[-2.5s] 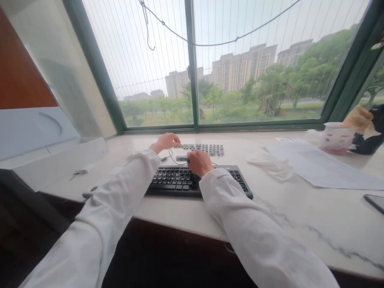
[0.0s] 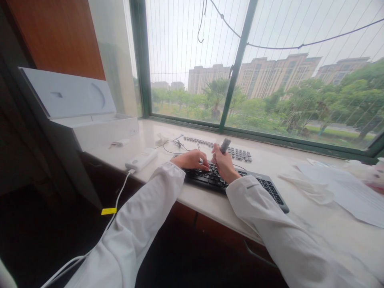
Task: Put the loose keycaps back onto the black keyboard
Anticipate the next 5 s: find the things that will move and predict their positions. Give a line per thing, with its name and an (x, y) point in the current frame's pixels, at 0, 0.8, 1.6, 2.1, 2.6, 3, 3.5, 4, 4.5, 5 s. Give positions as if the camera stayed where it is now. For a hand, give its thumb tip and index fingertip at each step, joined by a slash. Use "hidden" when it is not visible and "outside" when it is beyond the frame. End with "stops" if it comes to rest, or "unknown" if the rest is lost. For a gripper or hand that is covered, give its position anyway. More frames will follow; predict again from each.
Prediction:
grey keycap puller: (224, 147) (227, 148) (228, 149) (218, 148) (217, 146) (212, 149) (213, 149) (221, 148) (228, 148) (223, 147)
right hand: (214, 142)/(214, 152) (216, 142)/(216, 150) (217, 144)/(216, 151) (208, 146)/(207, 154) (208, 144)/(207, 152) (204, 148)/(203, 156) (205, 146)/(208, 157) unknown

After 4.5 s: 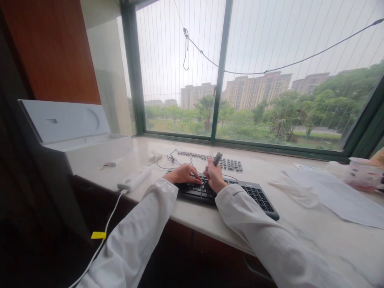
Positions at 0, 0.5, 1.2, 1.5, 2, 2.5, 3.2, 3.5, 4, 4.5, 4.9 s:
grey keycap puller: (217, 160) (212, 159) (205, 161) (199, 165) (200, 166) (202, 166) (205, 172) (206, 169) (212, 165) (208, 172) (206, 175)
left hand: (201, 184)/(201, 181) (202, 184)/(200, 182) (200, 183)/(199, 182) (198, 181)/(200, 176) (199, 182)/(198, 179) (199, 183)/(198, 180) (198, 169)/(199, 169) (198, 169)/(200, 168) (200, 170)/(200, 168) (199, 172)/(201, 170) (199, 173)/(201, 171)
right hand: (208, 155)/(211, 164) (203, 156)/(206, 164) (197, 160)/(200, 170) (192, 164)/(194, 173) (194, 164)/(197, 173) (196, 165)/(199, 172) (207, 172)/(201, 167) (206, 170)/(203, 167) (206, 167)/(206, 164) (208, 174)/(205, 173) (209, 177)/(204, 174)

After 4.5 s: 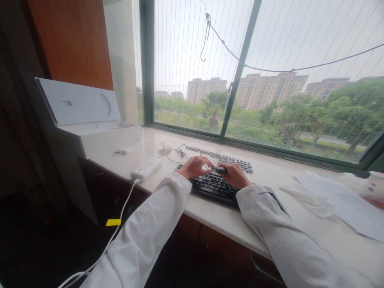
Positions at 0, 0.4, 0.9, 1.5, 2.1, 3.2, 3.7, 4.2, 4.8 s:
grey keycap puller: (220, 170) (217, 172) (211, 174) (209, 175) (209, 174) (209, 174) (216, 165) (220, 162) (226, 159)
small black keycap: (211, 167) (212, 169) (206, 150) hidden hidden hidden hidden hidden hidden
left hand: (212, 169)/(213, 167) (211, 170)/(213, 168) (206, 152)/(205, 151) (208, 154)/(206, 154) (207, 154)/(207, 154) (208, 153)/(207, 153) (212, 150)/(210, 150) (209, 173)/(209, 173) (206, 181)/(209, 177)

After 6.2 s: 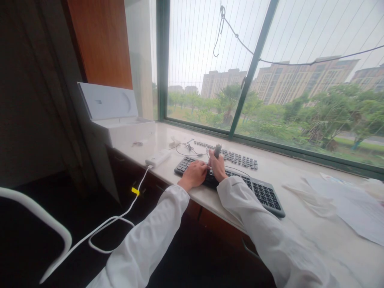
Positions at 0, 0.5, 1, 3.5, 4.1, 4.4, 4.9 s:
grey keycap puller: (217, 152) (215, 154) (210, 158) hidden (207, 163) (202, 168) (199, 170)
small black keycap: hidden hidden hidden (207, 159) (202, 148) (207, 143) hidden

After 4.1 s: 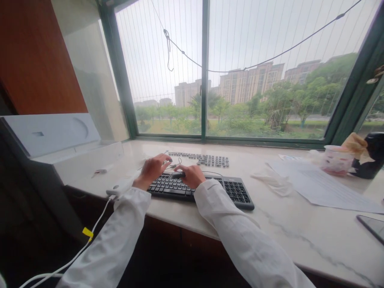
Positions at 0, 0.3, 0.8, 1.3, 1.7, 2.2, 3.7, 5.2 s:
grey keycap puller: (178, 175) (174, 181) (172, 185) (172, 184) (172, 184) (171, 185) (189, 160) (176, 164)
small black keycap: (170, 161) (178, 153) hidden hidden hidden hidden hidden hidden
left hand: (170, 163)/(171, 160) (178, 154)/(178, 153) (186, 155)/(186, 155) (186, 156)/(187, 156) (186, 156)/(187, 156) (187, 155)/(186, 155) (174, 183)/(180, 180) (177, 182)/(180, 180)
right hand: (181, 176)/(176, 170) (181, 182)/(176, 176) (179, 184)/(177, 180) (178, 184)/(177, 180) (178, 185)/(177, 180) (178, 184)/(176, 180) (179, 159)/(182, 165) (169, 164)/(174, 171)

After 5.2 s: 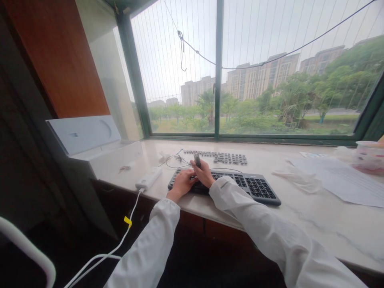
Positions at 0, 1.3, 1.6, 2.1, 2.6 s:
grey keycap puller: (197, 161) (197, 169) (194, 170) (200, 162) hidden
small black keycap: hidden hidden hidden (187, 154) (198, 150)
left hand: (198, 178)/(200, 176) (193, 174)/(191, 172) (193, 174)/(190, 173) (189, 155)/(187, 153) (198, 151)/(197, 151)
right hand: (192, 161)/(196, 168) (196, 172)/(196, 173) (196, 172)/(196, 172) (202, 173)/(200, 171) unknown

